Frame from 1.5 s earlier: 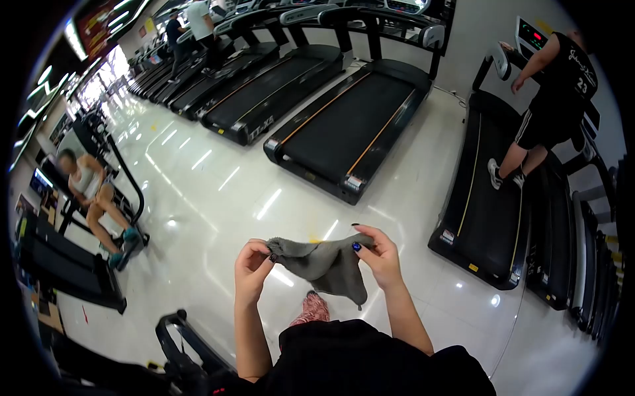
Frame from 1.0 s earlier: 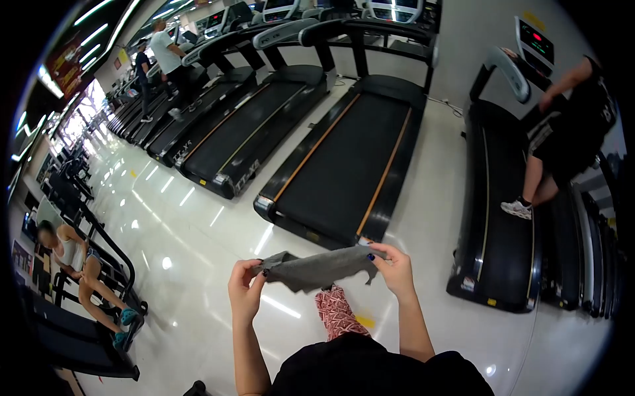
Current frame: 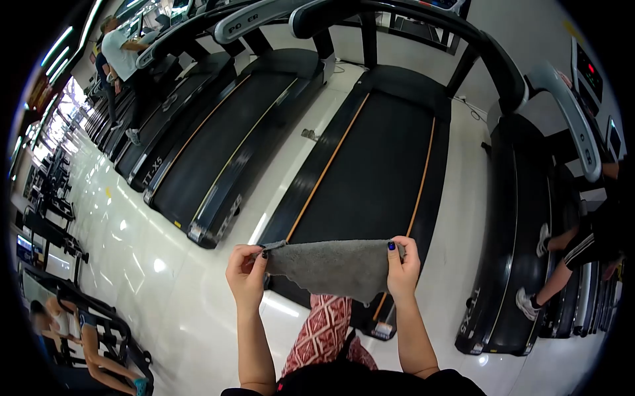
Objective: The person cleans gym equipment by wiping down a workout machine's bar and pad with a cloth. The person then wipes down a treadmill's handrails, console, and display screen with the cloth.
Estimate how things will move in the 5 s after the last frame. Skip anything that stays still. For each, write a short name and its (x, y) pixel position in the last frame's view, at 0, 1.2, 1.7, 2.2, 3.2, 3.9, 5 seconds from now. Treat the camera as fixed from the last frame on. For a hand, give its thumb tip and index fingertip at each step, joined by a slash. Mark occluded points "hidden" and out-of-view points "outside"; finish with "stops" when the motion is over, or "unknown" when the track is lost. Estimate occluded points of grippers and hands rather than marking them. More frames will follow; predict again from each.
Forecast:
gray cleaning cloth: (327, 267) outside outside (311, 9) (332, 4) (341, 0) (311, 11)
left hand: (263, 254)/(260, 250) outside outside (304, 10)/(300, 13) (327, 5)/(326, 9) (335, 1)/(335, 3) (304, 13)/(303, 14)
right hand: (392, 244)/(391, 241) outside/(348, 2) outside (307, 8)/(323, 4) (326, 3)/(335, 0) (337, 0)/outside (304, 14)/(316, 10)

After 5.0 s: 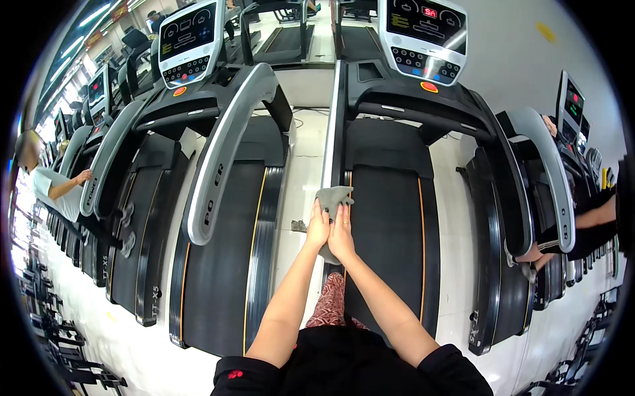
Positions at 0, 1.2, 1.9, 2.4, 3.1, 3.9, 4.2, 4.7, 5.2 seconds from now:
gray cleaning cloth: (332, 203) (335, 175) (338, 139) (340, 126) (340, 115) (337, 149) (334, 179) (332, 215) (335, 194)
left hand: (325, 211)/(317, 198) (326, 175)/(319, 174) (335, 139)/(325, 137) (336, 128)/(326, 129) (336, 116)/(328, 117) (334, 157)/(323, 151) (329, 189)/(317, 184) (323, 228)/(315, 221) (327, 201)/(315, 198)
right hand: (331, 222)/(342, 204) (334, 187)/(346, 174) (340, 146)/(349, 138) (340, 134)/(351, 130) (342, 120)/(351, 119) (342, 159)/(350, 153) (336, 194)/(346, 183) (328, 234)/(342, 218) (332, 207)/(346, 195)

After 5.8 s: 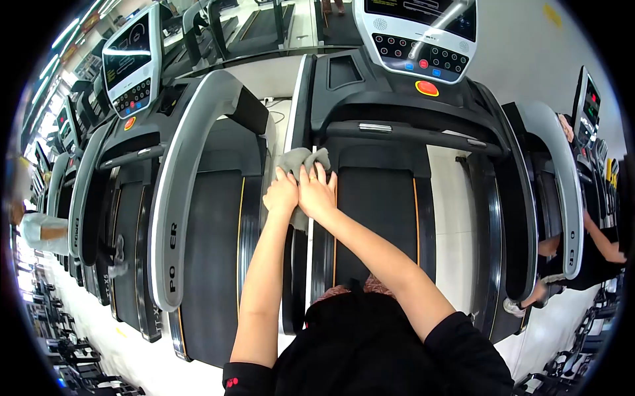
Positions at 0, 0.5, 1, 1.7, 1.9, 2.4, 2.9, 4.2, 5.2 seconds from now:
gray cleaning cloth: (301, 165) (303, 109) (306, 80) (313, 60) (313, 58) (315, 56) (316, 64) (313, 81) (318, 83)
left hand: (291, 175)/(277, 169) (290, 117)/(285, 123) (298, 87)/(293, 91) (303, 62)/(299, 67) (304, 59)/(299, 65) (306, 58)/(300, 65) (311, 68)/(300, 62) (310, 88)/(302, 79) (315, 93)/(311, 87)
right hand: (300, 185)/(305, 166) (296, 117)/(302, 103) (308, 89)/(310, 78) (312, 64)/(315, 58) (313, 61)/(316, 57) (315, 59)/(318, 56) (318, 70)/(320, 65) (313, 88)/(316, 85) (318, 93)/(322, 88)

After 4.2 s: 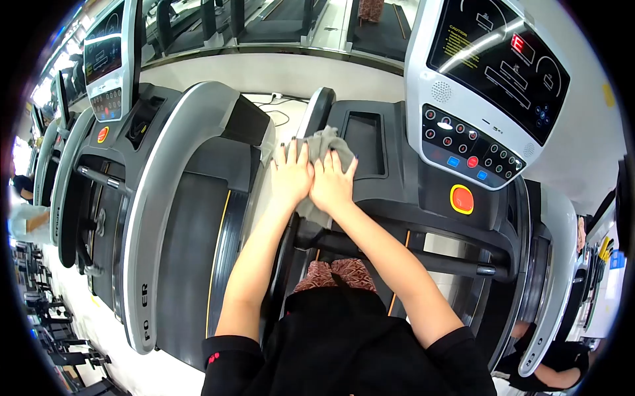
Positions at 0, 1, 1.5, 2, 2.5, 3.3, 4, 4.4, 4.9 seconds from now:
gray cleaning cloth: (316, 153) (322, 159) (318, 186) (353, 179) (408, 185) (388, 153) (377, 142) (370, 121) (370, 123)
left hand: (309, 165)/(303, 144) (315, 175)/(312, 159) (310, 213)/(304, 194) (363, 199)/(353, 175) (401, 207)/(400, 182) (376, 171)/(364, 160) (370, 164)/(358, 149) (361, 134)/(355, 120) (359, 137)/(353, 124)
right hand: (313, 170)/(320, 159) (318, 182)/(326, 167) (313, 221)/(319, 200) (369, 207)/(373, 191) (403, 215)/(412, 202) (372, 176)/(382, 152) (367, 165)/(377, 141) (363, 137)/(372, 121) (361, 141)/(375, 133)

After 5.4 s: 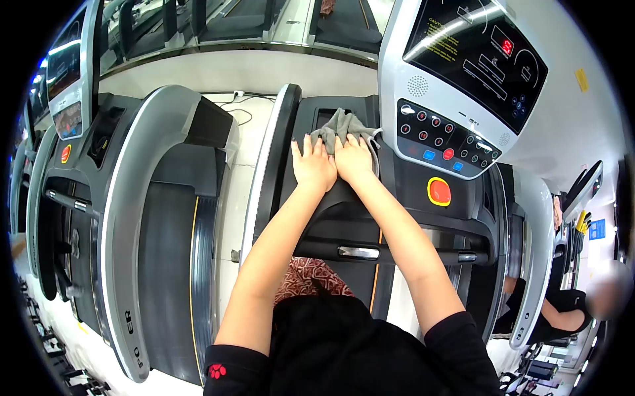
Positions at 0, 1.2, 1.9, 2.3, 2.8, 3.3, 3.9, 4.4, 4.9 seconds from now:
gray cleaning cloth: (341, 129) (350, 159) (348, 174) (339, 179) (368, 175) (329, 179) (391, 173) (312, 184) (326, 169)
left hand: (331, 156)/(322, 142) (331, 179)/(318, 178) (327, 195)/(316, 195) (314, 184)/(305, 188) (329, 178)/(321, 183) (306, 189)/(300, 196) (371, 173)/(359, 179) (287, 199)/(281, 211) (295, 169)/(286, 181)
right hand: (331, 157)/(339, 138) (333, 170)/(343, 168) (332, 199)/(340, 191) (316, 188)/(323, 186) (336, 182)/(346, 179) (310, 191)/(319, 187) (372, 178)/(378, 179) (290, 202)/(296, 198) (298, 171)/(307, 168)

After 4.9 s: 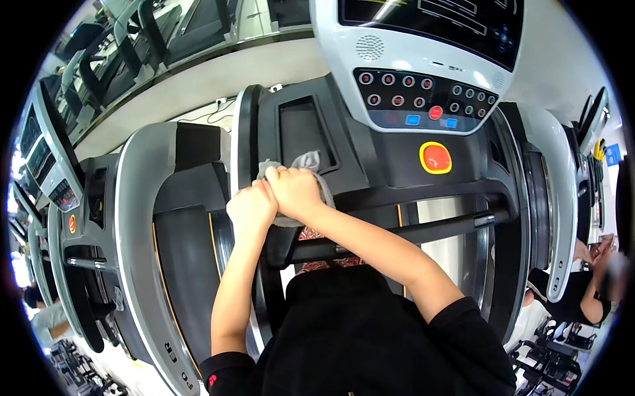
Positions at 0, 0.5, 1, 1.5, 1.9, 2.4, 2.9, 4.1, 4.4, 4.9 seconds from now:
gray cleaning cloth: (298, 170) (284, 141) (277, 157) (292, 187) (361, 168) (329, 163) (331, 137) (332, 135) (337, 145) (340, 146)
left hand: (264, 181)/(261, 194) (244, 132)/(242, 146) (254, 175)/(253, 189) (275, 217)/(274, 227) (354, 179)/(348, 190) (271, 174)/(265, 176) (283, 149)/(280, 157) (287, 156)/(285, 163) (288, 169)/(285, 179) (288, 161)/(283, 170)
right hand: (269, 182)/(277, 176) (255, 136)/(264, 133) (262, 174)/(268, 166) (281, 211)/(287, 204) (360, 178)/(368, 175) (292, 163)/(299, 160) (293, 143)/(299, 141) (295, 149)/(302, 145) (291, 162)/(303, 157) (296, 158)/(306, 157)

